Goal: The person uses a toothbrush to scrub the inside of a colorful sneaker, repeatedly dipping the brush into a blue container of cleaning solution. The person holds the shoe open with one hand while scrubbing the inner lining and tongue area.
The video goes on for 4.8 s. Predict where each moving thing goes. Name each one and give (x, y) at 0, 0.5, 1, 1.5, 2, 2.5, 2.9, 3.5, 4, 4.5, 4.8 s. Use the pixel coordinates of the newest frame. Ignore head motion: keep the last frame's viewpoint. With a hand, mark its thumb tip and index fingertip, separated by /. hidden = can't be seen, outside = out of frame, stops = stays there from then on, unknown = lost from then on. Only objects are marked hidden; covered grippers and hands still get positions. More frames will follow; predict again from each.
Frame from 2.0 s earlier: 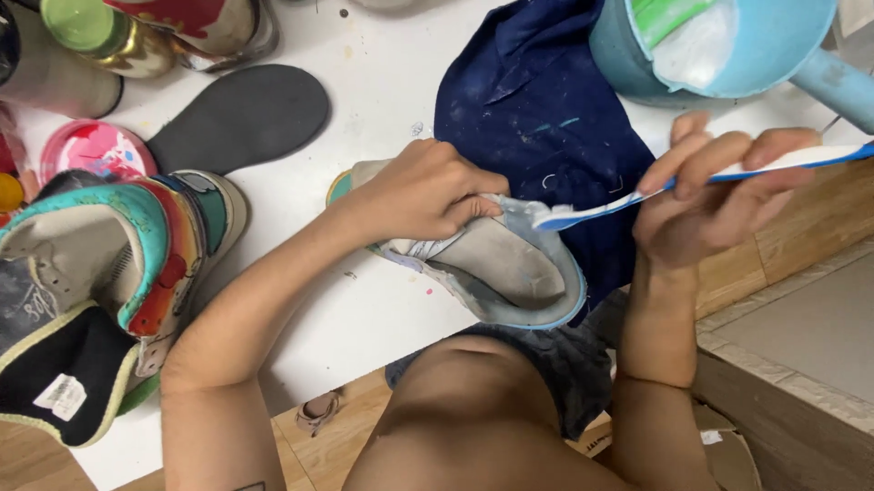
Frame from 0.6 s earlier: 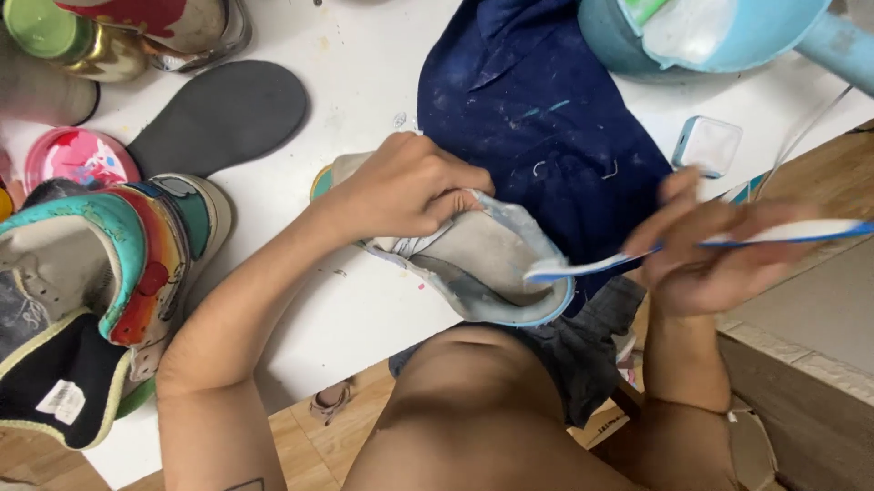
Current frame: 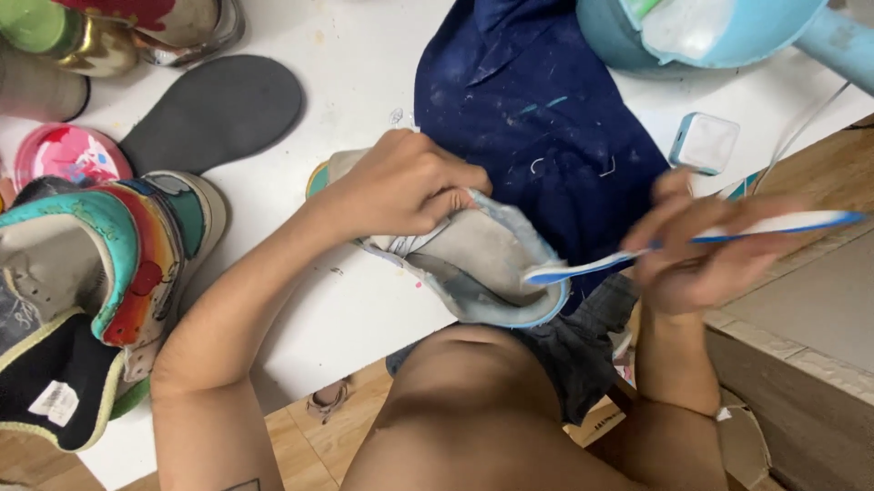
blue and white toothbrush: (690, 241) (661, 223) (691, 212) (701, 196) outside (783, 7) (765, 49) (827, 25) (829, 75) (724, 196) (639, 211)
left hand: (466, 191)/(474, 205) (466, 191)/(475, 205) (469, 190)/(478, 204) (470, 191)/(476, 206) (468, 198)/(490, 196) (464, 194)/(481, 202) (468, 193)/(481, 203) (470, 193)/(480, 205) (464, 195)/(478, 204) stops
right hand: (772, 241)/(728, 218) (747, 213)/(695, 209) (792, 207)/(743, 198) (790, 200)/(746, 177) outside outside (758, 14)/(757, 40) outside outside (827, 188)/(791, 194) (729, 190)/(690, 195)

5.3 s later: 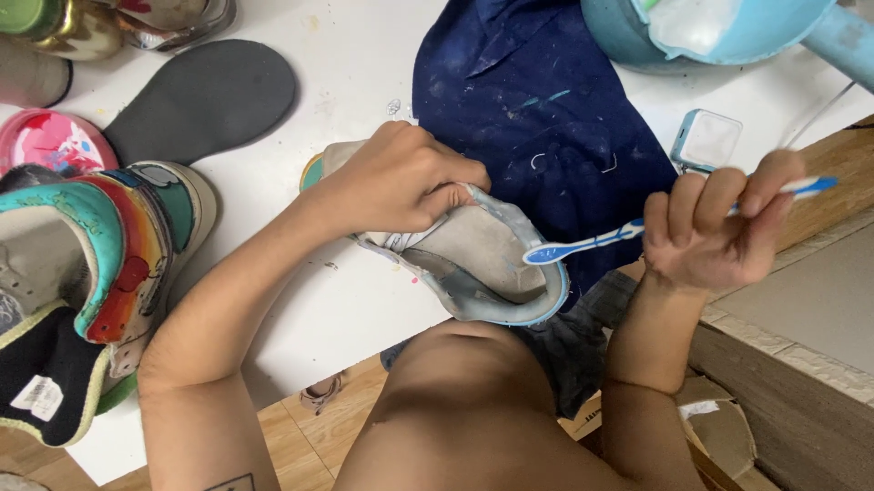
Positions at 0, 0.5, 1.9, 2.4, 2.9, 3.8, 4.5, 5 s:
blue and white toothbrush: (672, 221) (653, 280) (661, 242) (524, 224) (514, 170) (606, 251) (694, 262) (684, 254)
left hand: (463, 185)/(472, 201) (479, 184)/(477, 196) (483, 184)/(450, 194) (487, 187)/(453, 197) (472, 183)/(453, 188) stops
right hand: (786, 194)/(745, 214) (826, 424)/(721, 335) (677, 226)/(631, 206) (540, 246)/(526, 223) (488, 172)/(521, 185) (581, 266)/(589, 268) (682, 280)/(656, 274) (845, 288)/(711, 264)

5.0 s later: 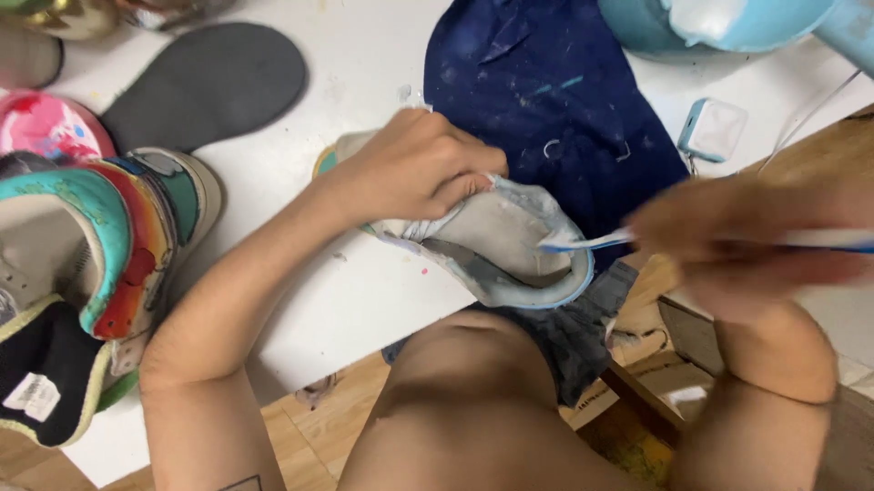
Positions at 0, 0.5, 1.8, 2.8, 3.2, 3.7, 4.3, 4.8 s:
blue and white toothbrush: (703, 241) (695, 147) (664, 168) (643, 141) (664, 206) (682, 261) (686, 226) (661, 198)
left hand: (487, 172)/(471, 181) (482, 174)/(481, 190) (484, 175)/(484, 190) (479, 177)/(494, 188) stops
right hand: (868, 272)/(728, 251) (851, 121)/(743, 128) (797, 82)/(725, 117) (787, 81)/(713, 101) (791, 111)/(734, 151) (781, 242)/(787, 231) (754, 220)/(783, 194) (754, 183)/(745, 161)

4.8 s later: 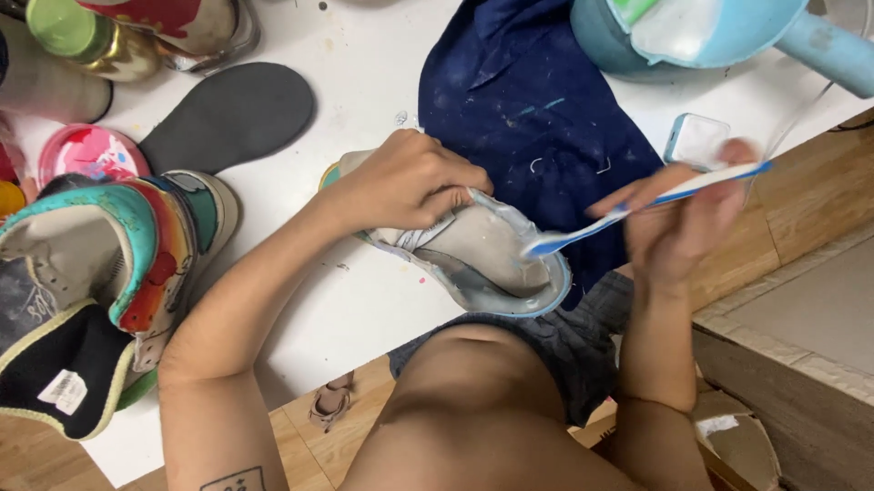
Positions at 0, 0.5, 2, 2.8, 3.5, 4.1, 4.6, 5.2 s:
blue and white toothbrush: (645, 203) (606, 180) (604, 128) (540, 127) (539, 117) (574, 119) (617, 128) (610, 142)
right hand: (729, 185)/(722, 165) (692, 147)/(667, 121) (650, 104)/(618, 86) (606, 49)/(571, 55) (592, 60)/(563, 52) (652, 75)/(602, 90) (709, 93)/(659, 71) (732, 94)/(629, 135)

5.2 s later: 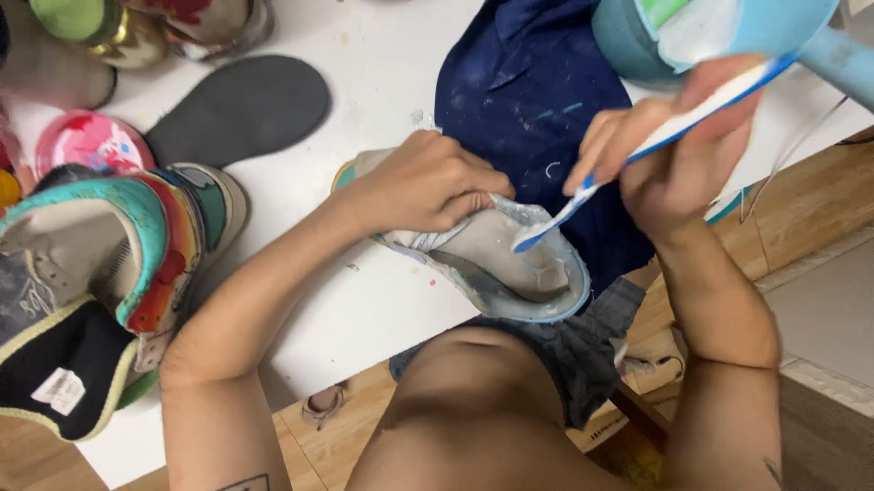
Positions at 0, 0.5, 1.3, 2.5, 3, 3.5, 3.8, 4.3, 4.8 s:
blue and white toothbrush: (639, 150) (674, 136) (623, 156) (686, 145) (631, 251) (588, 240) (659, 231) (521, 250) (551, 187)
left hand: (500, 191)/(502, 202) (498, 190)/(497, 202) (495, 189)/(504, 198) (476, 185)/(508, 199) (500, 189)/(499, 198) (498, 189)/(500, 199) (502, 187)/(502, 197) (500, 193)/(504, 197) (483, 198)/(489, 189)
right hand: (772, 108)/(658, 144) (753, 106)/(723, 80) (728, 102)/(691, 82) (790, 117)/(737, 87) (710, 298)/(606, 244) (596, 209)/(589, 230) (655, 221)/(611, 211) (537, 257)/(536, 225) (519, 234)/(504, 189)

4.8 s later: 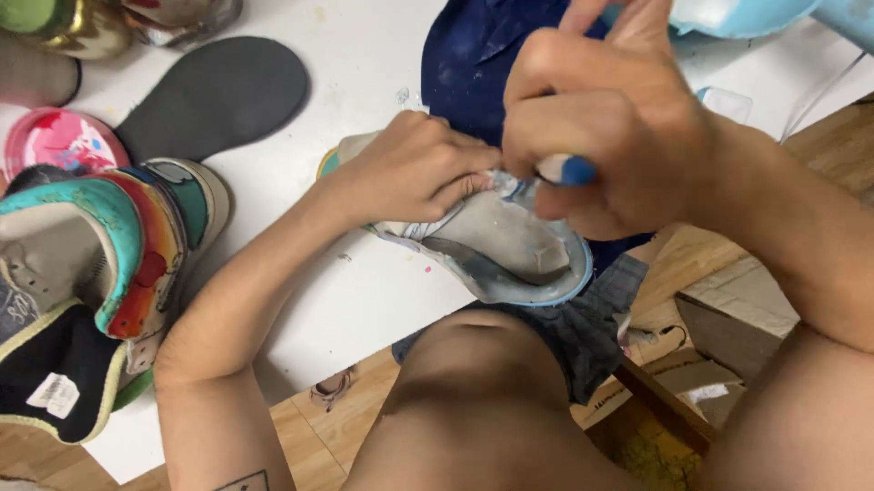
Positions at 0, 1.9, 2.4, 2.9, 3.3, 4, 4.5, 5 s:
blue and white toothbrush: (544, 173) (704, 206) (679, 272) (670, 183) (668, 163) (654, 245) (616, 257) (589, 204)
left hand: (477, 184)/(483, 175) (493, 172)/(485, 179) (489, 171)/(489, 178) (494, 173)/(487, 185) (492, 174)/(494, 184) (485, 176)/(494, 185) (488, 178)/(513, 169) (490, 179)/(516, 168)
right hand: (510, 225)/(495, 177) (767, 193)/(680, 173) (785, 216)/(793, 226) (773, 172)/(644, 180) (789, 111)/(735, 110) (714, 260)/(704, 253) (603, 254)/(591, 232) (603, 187)/(588, 204)

